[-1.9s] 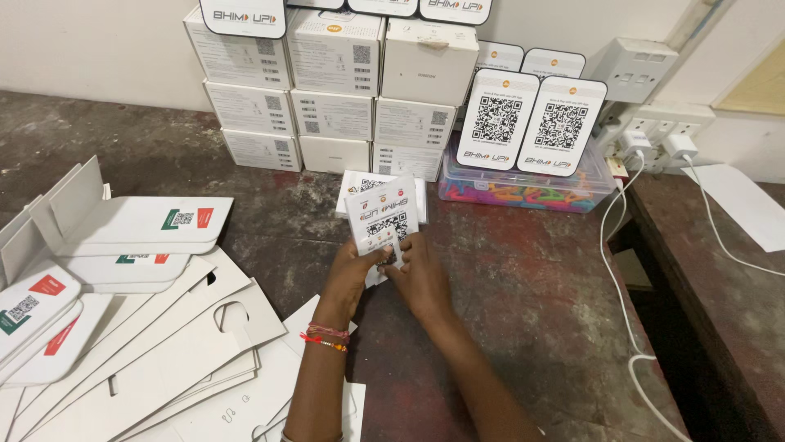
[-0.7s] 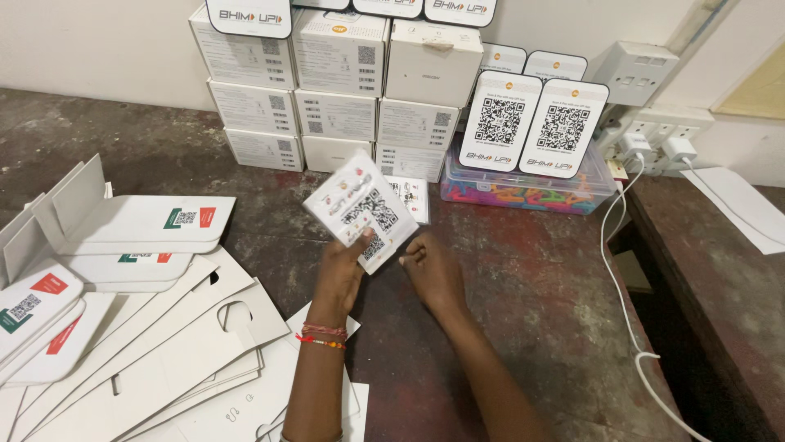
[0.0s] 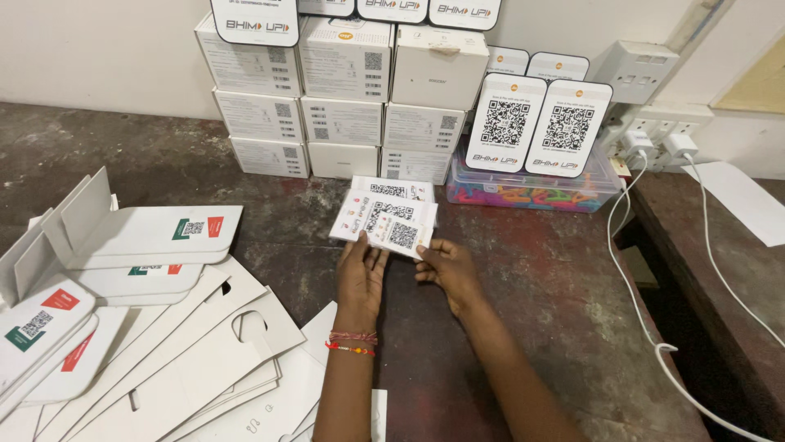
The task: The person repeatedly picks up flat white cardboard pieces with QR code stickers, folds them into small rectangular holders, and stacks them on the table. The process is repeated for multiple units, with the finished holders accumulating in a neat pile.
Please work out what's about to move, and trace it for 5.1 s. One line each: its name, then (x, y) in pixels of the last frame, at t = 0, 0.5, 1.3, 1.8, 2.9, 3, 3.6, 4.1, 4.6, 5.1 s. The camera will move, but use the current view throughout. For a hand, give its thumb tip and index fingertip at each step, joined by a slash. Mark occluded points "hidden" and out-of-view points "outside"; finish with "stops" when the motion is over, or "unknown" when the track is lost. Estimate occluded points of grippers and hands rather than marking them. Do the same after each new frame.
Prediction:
packet of QR code cards: (384, 222) (389, 204) stops
flat white cardboard sleeve: (186, 377) (186, 377) (186, 377) (186, 377) (186, 377) (186, 377) (186, 377) (186, 377) (177, 389) (206, 398)
left hand: (362, 234)/(367, 226) (347, 239)/(349, 230) (347, 236)/(347, 229) (347, 234)/(349, 227) (346, 236)/(349, 229) (346, 236)/(349, 229) (333, 228)/(331, 219) (281, 239)/(259, 222) (264, 314)/(257, 289) (273, 303)/(255, 272)
right hand: (420, 248)/(418, 248) (427, 222)/(428, 224) (430, 209)/(436, 213) (409, 221)/(414, 205) (366, 228)/(341, 206) (359, 225)/(342, 208) (344, 228)/(326, 205) (278, 317)/(276, 291) (277, 324)/(279, 302) (304, 311)/(301, 288)

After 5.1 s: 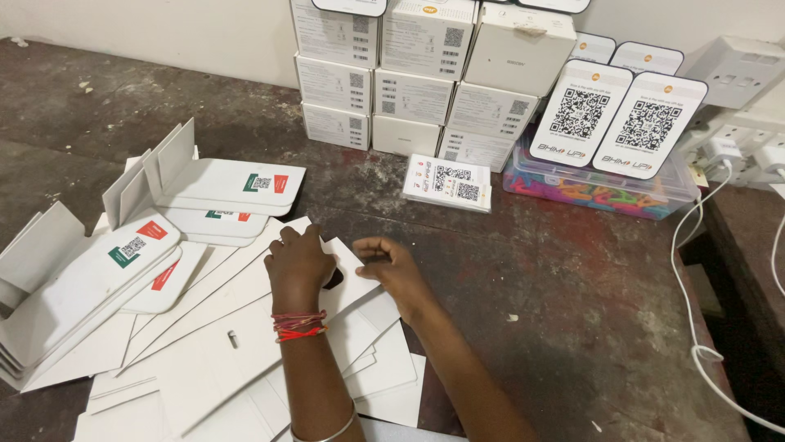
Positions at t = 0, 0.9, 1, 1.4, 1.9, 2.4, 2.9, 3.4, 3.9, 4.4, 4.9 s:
white folded QR stand: (229, 183) (228, 184) (227, 182) (267, 200) (335, 249) (354, 248) (367, 219) (341, 178) (338, 168) (345, 163) (348, 166)
white folded QR stand: hidden hidden hidden (258, 217) (323, 279) (334, 286) (291, 295) stops
left hand: (329, 259)/(315, 229) (296, 211)/(266, 188) (287, 207)/(266, 192) (319, 244)/(310, 223) (356, 250)/(340, 225) (256, 243)/(263, 210) (293, 209)/(265, 178) (272, 151)/(271, 153) (277, 158)/(281, 161) (291, 156)/(294, 159) (294, 161)/(296, 163)
right hand: (358, 270)/(357, 249) (338, 274)/(342, 259) (340, 275)/(344, 261) (356, 255)/(360, 242) (387, 250)/(408, 230) (417, 236)/(422, 227) (436, 213)/(433, 209) (382, 192)/(409, 165) (362, 202)/(367, 175) (381, 198)/(379, 179) (384, 200)/(381, 180)

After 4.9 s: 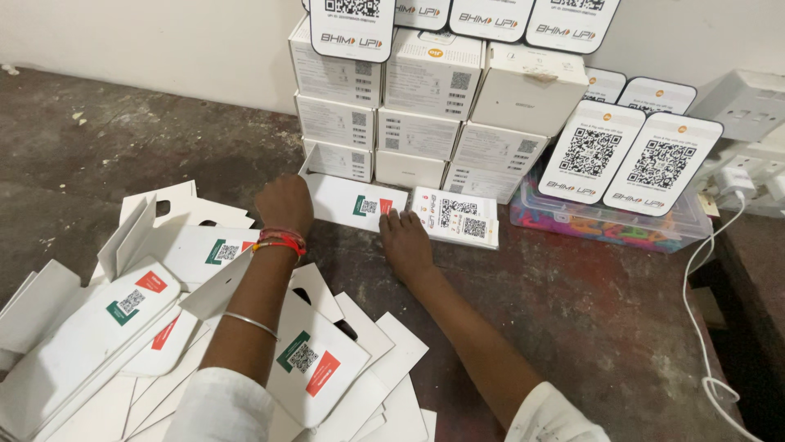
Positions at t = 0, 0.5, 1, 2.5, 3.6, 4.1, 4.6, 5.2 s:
white folded QR stand: (352, 201) (345, 199) (343, 200) (348, 198) (365, 209) (379, 239) (467, 269) (603, 308)
white folded QR stand: (297, 346) (286, 341) (290, 340) (337, 218) (356, 217) (373, 246) (467, 271) (606, 309)
left hand: (295, 197)/(297, 198) (276, 288)/(265, 262) (215, 277)/(218, 270) (286, 187)/(272, 170) (299, 188)/(297, 168) (326, 265)/(320, 254) (413, 258)/(386, 211) (599, 361)/(589, 335)
right hand: (390, 236)/(386, 215) (364, 254)/(368, 230) (373, 230)/(364, 206) (363, 262)/(342, 234) (379, 235)/(398, 190) (420, 262)/(399, 224) (507, 260)/(500, 237) (642, 327)/(637, 312)

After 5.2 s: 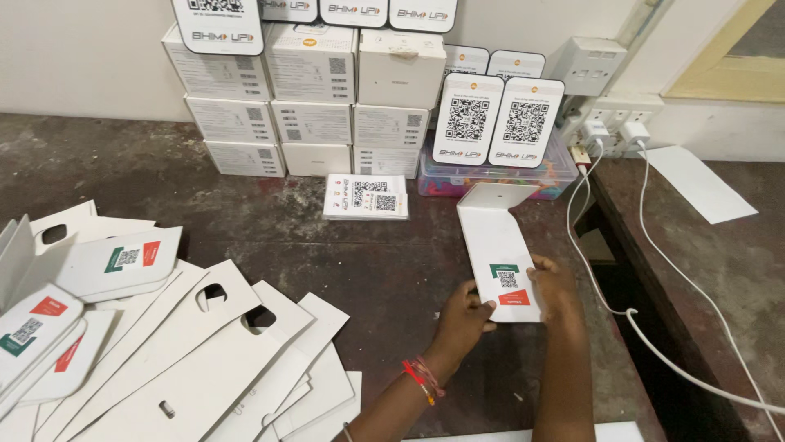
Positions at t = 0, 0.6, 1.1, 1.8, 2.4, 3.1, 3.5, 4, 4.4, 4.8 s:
white folded QR stand: (498, 260) (491, 263) (484, 235) (486, 227) (487, 224) hidden hidden hidden hidden hidden
white folded QR stand: (498, 259) (491, 262) (485, 233) (486, 225) stops
white folded QR stand: (101, 264) (101, 264) (101, 264) (101, 264) (101, 264) (101, 264) (101, 264) (94, 265) (112, 256) (215, 261)
left hand: (492, 303)/(486, 284) (425, 248)/(417, 238) (442, 261)/(434, 236) (454, 270)/(454, 242) (456, 270)/(455, 250) (394, 260)/(382, 236) (242, 265)/(213, 251) (188, 264)/(131, 250) (178, 261)/(171, 259) (262, 306)/(250, 267)
right hand: (530, 270)/(527, 259) (548, 254)/(562, 264) (540, 230)/(551, 243) (542, 229)/(553, 235) (540, 225)/(556, 235) (400, 247)/(417, 216) (246, 315)/(243, 280) (209, 351)/(204, 319) (218, 319)/(224, 289) (293, 249)/(280, 261)

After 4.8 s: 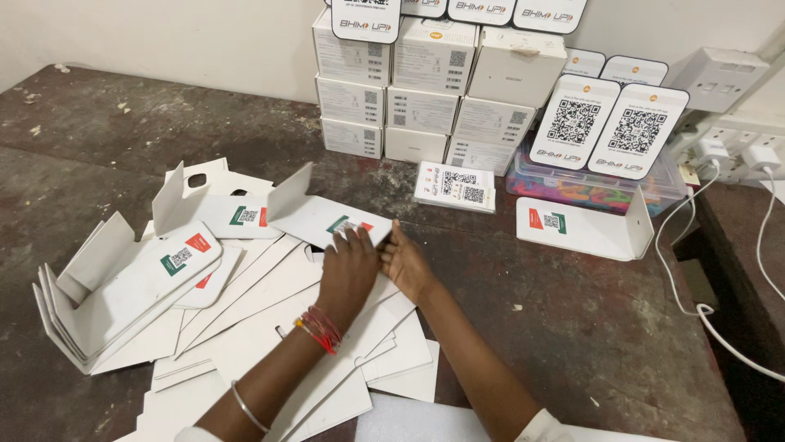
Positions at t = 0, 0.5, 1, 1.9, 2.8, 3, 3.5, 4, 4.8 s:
white folded QR stand: (326, 221) (380, 217) (503, 210) (550, 220) (569, 227) stops
left hand: (360, 267)/(355, 231) (382, 275)/(386, 242) (453, 243)/(441, 210) (501, 223)/(492, 216) (518, 234)/(519, 222) (526, 240)/(525, 222) (462, 230)/(456, 213) (312, 227)/(301, 217) (285, 236)/(262, 217)
right hand: (394, 221)/(376, 231) (422, 238)/(411, 219) (496, 240)/(507, 222) (625, 235)/(670, 220) (640, 227)/(648, 212) (642, 226)/(665, 209) (487, 221)/(498, 199) (333, 239)/(335, 217) (275, 205)/(288, 185)

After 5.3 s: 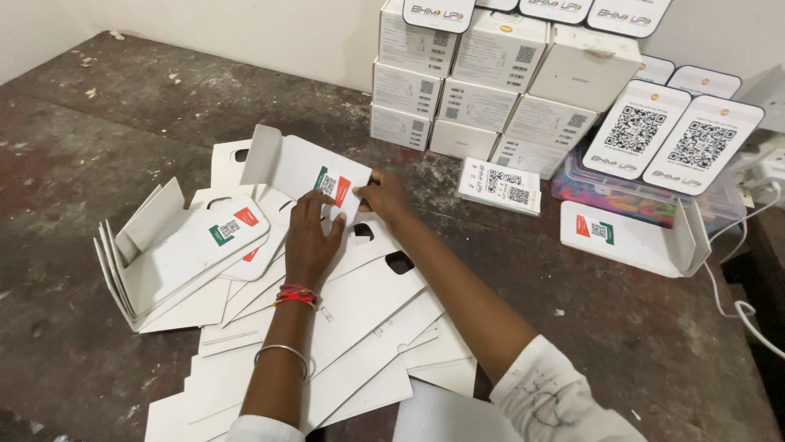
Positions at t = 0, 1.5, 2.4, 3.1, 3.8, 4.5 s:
white folded QR stand: (312, 173) (555, 196) (631, 239) (636, 235) stops
left hand: (344, 217)/(332, 202) (500, 215)/(491, 190) (566, 253)/(562, 235) (578, 252)/(574, 247) (582, 262)/(573, 236) (538, 240)/(525, 210)
right hand: (355, 190)/(355, 187) (565, 229)/(566, 227) (601, 258)/(600, 250) (631, 265)/(635, 264) (631, 264)/(638, 260) (540, 240)/(535, 225)

